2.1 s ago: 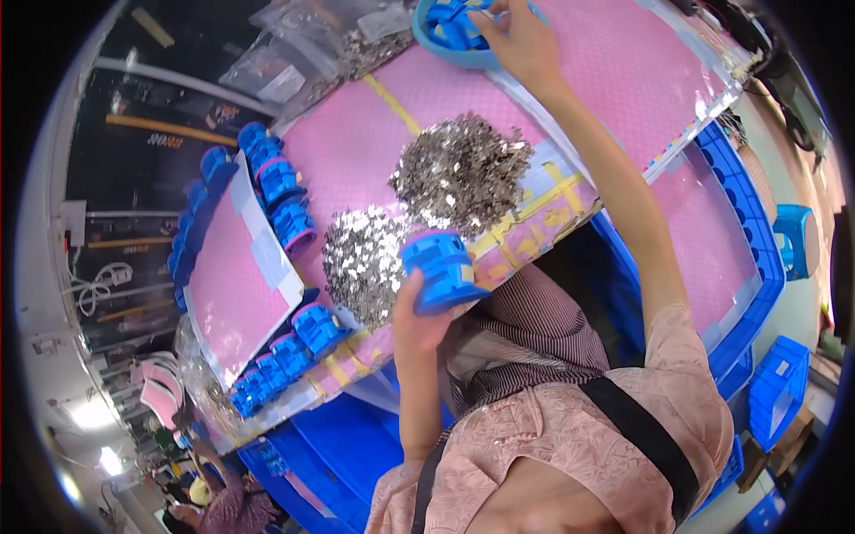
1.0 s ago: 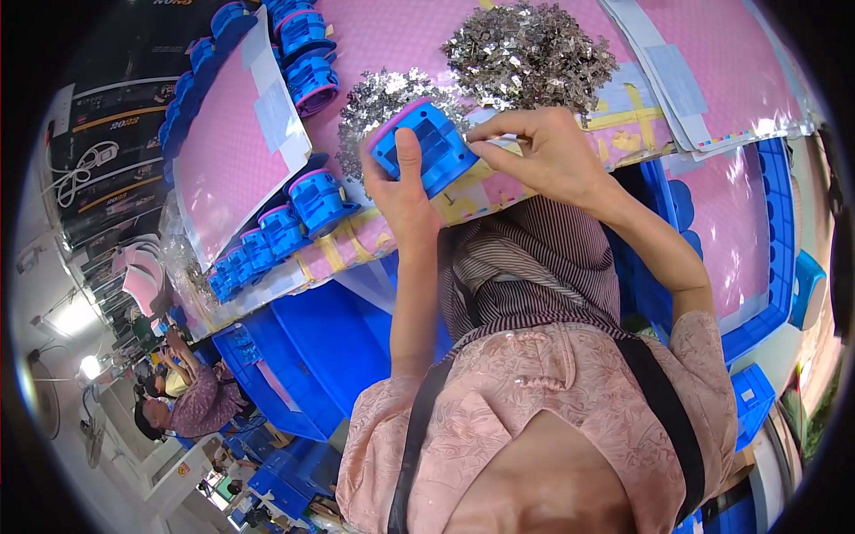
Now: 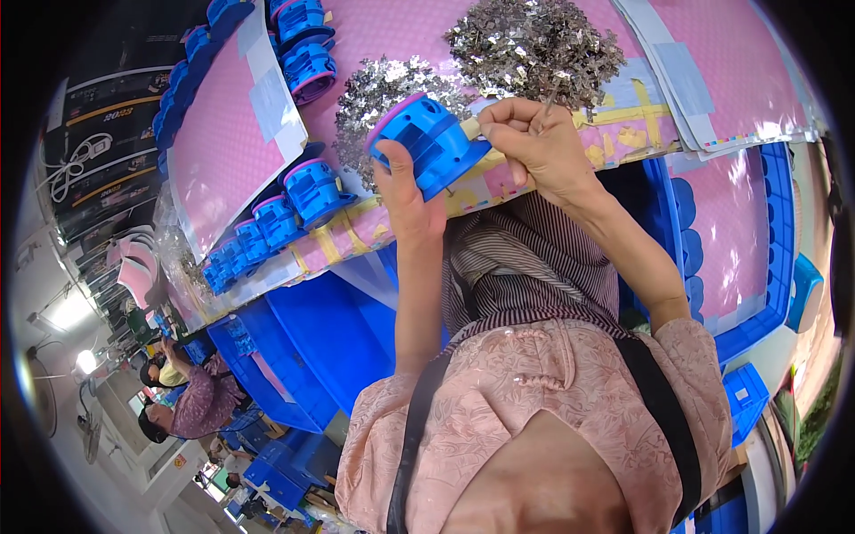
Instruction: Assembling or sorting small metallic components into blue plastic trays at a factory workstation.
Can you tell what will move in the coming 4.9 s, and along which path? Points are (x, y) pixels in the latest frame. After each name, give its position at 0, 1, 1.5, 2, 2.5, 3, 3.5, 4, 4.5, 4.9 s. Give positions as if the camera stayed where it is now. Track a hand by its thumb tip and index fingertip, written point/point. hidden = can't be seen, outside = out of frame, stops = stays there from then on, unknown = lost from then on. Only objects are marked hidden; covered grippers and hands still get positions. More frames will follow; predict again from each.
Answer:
blue plastic housing with pink rim: (427, 144) (461, 172) (415, 182) (412, 175) (416, 175) (390, 182) (378, 181) (385, 177) (393, 173) (406, 171)
thin metal tool: (545, 112) (484, 194) (483, 89) (494, 135) (504, 162) (454, 132) (418, 113) (443, 104) (476, 94) (469, 111)
left hand: (378, 146)/(402, 117) (381, 161)/(462, 137) (349, 194)/(433, 138) (403, 175)/(423, 145) (414, 177)/(418, 145) (373, 177)/(391, 149) (359, 177)/(378, 148) (359, 187)/(384, 136) (379, 169)/(392, 137) (403, 167)/(400, 137)
right hand: (486, 126)/(477, 126) (467, 208)/(457, 106) (478, 88)/(480, 79) (452, 143)/(449, 134) (460, 156)/(448, 145) (425, 108)/(427, 104) (411, 114)/(408, 103) (417, 132)/(427, 134) (428, 119)/(425, 110) (424, 139)/(426, 129)

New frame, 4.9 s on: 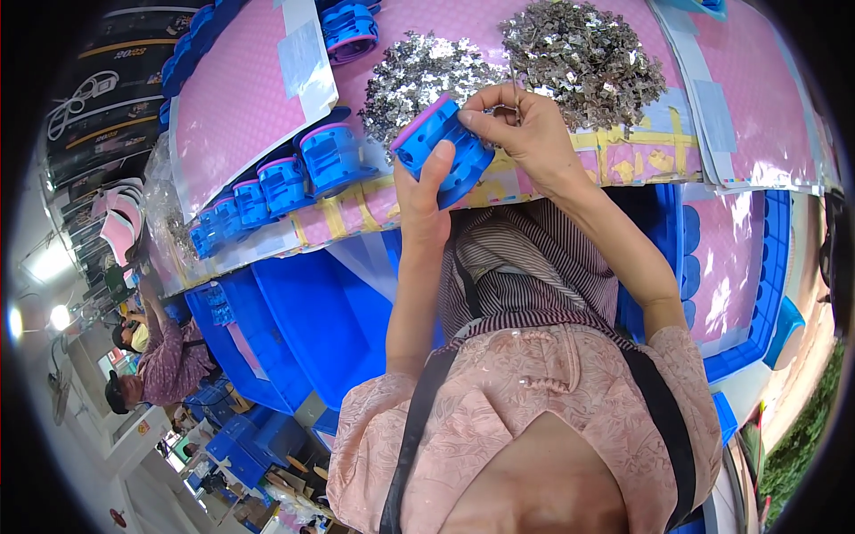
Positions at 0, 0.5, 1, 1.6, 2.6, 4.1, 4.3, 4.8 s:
blue plastic housing with pink rim: (442, 150) (441, 147) (319, 33) outside outside outside stops
blue plastic housing with pink rim: hidden hidden hidden hidden hidden (672, 338) (678, 342) (673, 237)
left hand: (446, 144)/(438, 114) (467, 143)/(422, 113) (282, 32)/(315, 24) outside outside (532, 167)/(535, 152) (561, 178)/(563, 163) (626, 182)/(654, 220)
right hand: (465, 120)/(467, 112) (472, 124)/(471, 107) (473, 121)/(478, 126) (506, 127)/(509, 128) (505, 147)/(507, 148) (671, 347)/(686, 343) (671, 348)/(688, 343) (656, 272)/(696, 252)

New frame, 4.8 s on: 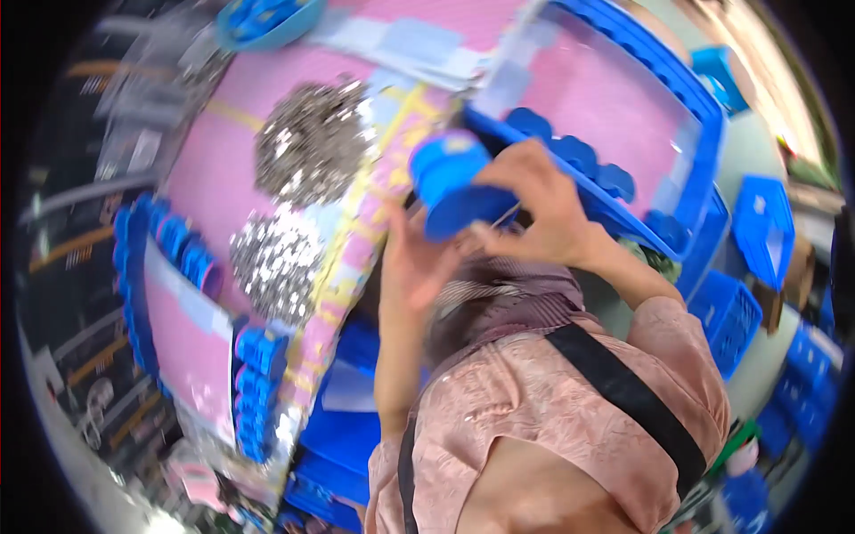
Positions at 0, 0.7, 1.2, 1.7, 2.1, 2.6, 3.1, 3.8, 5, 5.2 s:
blue plastic housing with pink rim: (458, 184) (358, 233) (326, 225) (329, 254) (305, 254) (295, 262) (291, 264) (290, 260) (298, 270) (325, 275)
small blue cover with yellow tape: hidden (350, 213) (279, 162) hidden hidden hidden hidden hidden hidden hidden
left hand: (385, 200)/(451, 183) (318, 233)/(357, 205) (284, 236)/(323, 199) (284, 258)/(310, 229) (261, 257)/(297, 230) (260, 262)/(280, 247) (261, 263)/(265, 262) (250, 285)/(268, 249) (259, 306)/(271, 263) (273, 297)/(291, 259)
right hand: (487, 219)/(485, 169) (385, 175)/(330, 187) (294, 163)/(292, 147) (229, 71)/(260, 59) (329, 256)/(355, 242) (318, 239)/(321, 232) (318, 232)/(310, 230) (315, 214)/(313, 219) (332, 296)/(286, 233) (355, 304)/(278, 255)

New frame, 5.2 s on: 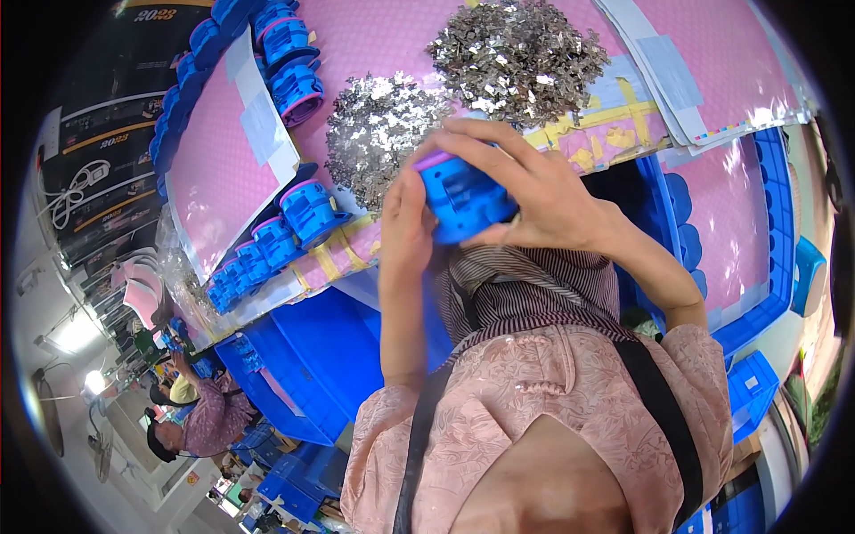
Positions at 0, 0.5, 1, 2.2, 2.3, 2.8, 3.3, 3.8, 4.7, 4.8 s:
blue plastic housing with pink rim: (466, 195) (471, 230) (457, 240) (407, 202) (406, 202) (431, 207) (430, 208) (407, 211) (398, 206) (400, 206)
thin metal tool: hidden hidden hidden (510, 159) (514, 161) (522, 185) (522, 191) (462, 142) (477, 132) (479, 131)
left hand: (391, 177)/(422, 147) (424, 200)/(479, 181) (404, 211)/(475, 185) (342, 224)/(425, 158) (345, 224)/(424, 156) (414, 204)/(432, 172) (437, 212)/(421, 166) (409, 211)/(406, 175) (381, 203)/(400, 169) (382, 203)/(399, 170)
right hand: (476, 243)/(445, 144) (486, 283)/(465, 164) (477, 291)/(446, 174) (504, 154)/(509, 148) (507, 154)/(512, 147) (478, 184)/(489, 181) (476, 185)/(464, 172) (435, 162)/(432, 152) (422, 125)/(420, 118) (424, 132)/(420, 125)

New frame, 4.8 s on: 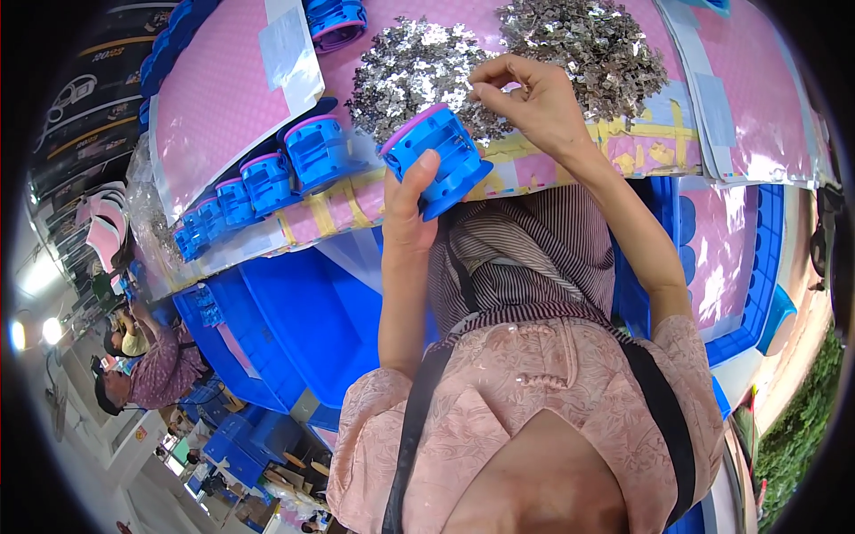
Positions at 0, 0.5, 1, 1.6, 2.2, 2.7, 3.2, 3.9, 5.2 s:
blue plastic housing with pink rim: (436, 160) (448, 158) (454, 161) (462, 157) (443, 138) (441, 97) (408, 96) (153, 91) (143, 105)
thin metal tool: (549, 104) (564, 101) (562, 117) (534, 138) (505, 162) hidden hidden hidden hidden
small metal contact plate: (470, 88) (476, 115) (484, 117) hidden hidden hidden hidden hidden hidden
left hand: (424, 152)/(438, 123) (442, 151)/(451, 117) (463, 161)/(450, 118) (499, 161)/(438, 115) (487, 139)/(421, 93) (428, 109)/(406, 61) (429, 148)/(368, 55) (168, 81)/(143, 113) (491, 168)/(481, 182)
right hand: (481, 89)/(476, 81) (492, 117)/(483, 102) (497, 122)/(491, 108) (494, 126)/(497, 111) (481, 124)/(478, 107) (503, 79)/(481, 78) (471, 41)/(451, 60) (441, 96)/(437, 109) (712, 257)/(716, 263)

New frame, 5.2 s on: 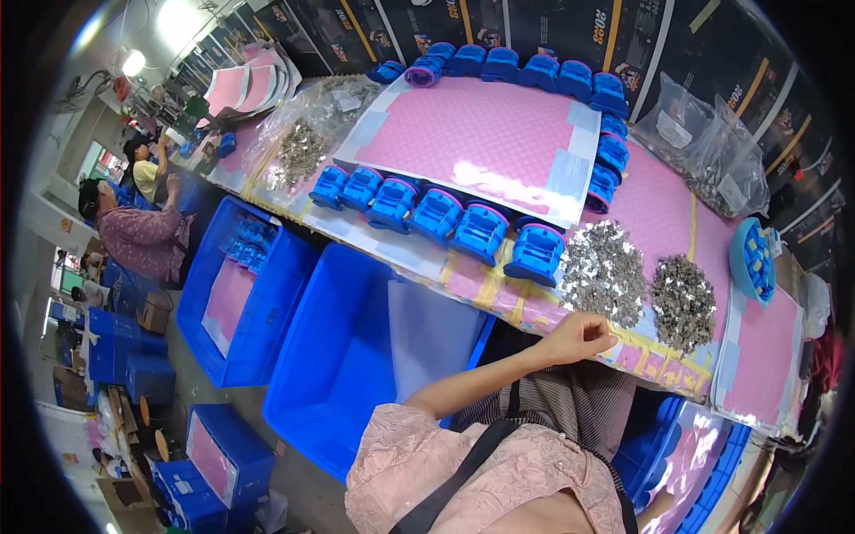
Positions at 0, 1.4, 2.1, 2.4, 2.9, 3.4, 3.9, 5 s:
blue plastic housing with pink rim: (387, 72) (384, 76) (381, 71) (386, 70) (402, 36) (463, 128) (448, 134) (540, 210)
left hand: (612, 337)/(598, 343) (380, 76)/(355, 70) (383, 71)/(350, 63) (391, 72)/(362, 65) (392, 55)/(395, 31) (454, 150)/(477, 134) (446, 109)/(423, 110) (508, 161)/(537, 191)
right hand: (661, 483)/(662, 490) (719, 450)/(712, 458) (715, 433)/(713, 432) (713, 445)/(710, 456) (743, 379)/(748, 383) (698, 313)/(702, 310) (654, 269)/(655, 264) (547, 240)/(580, 176)

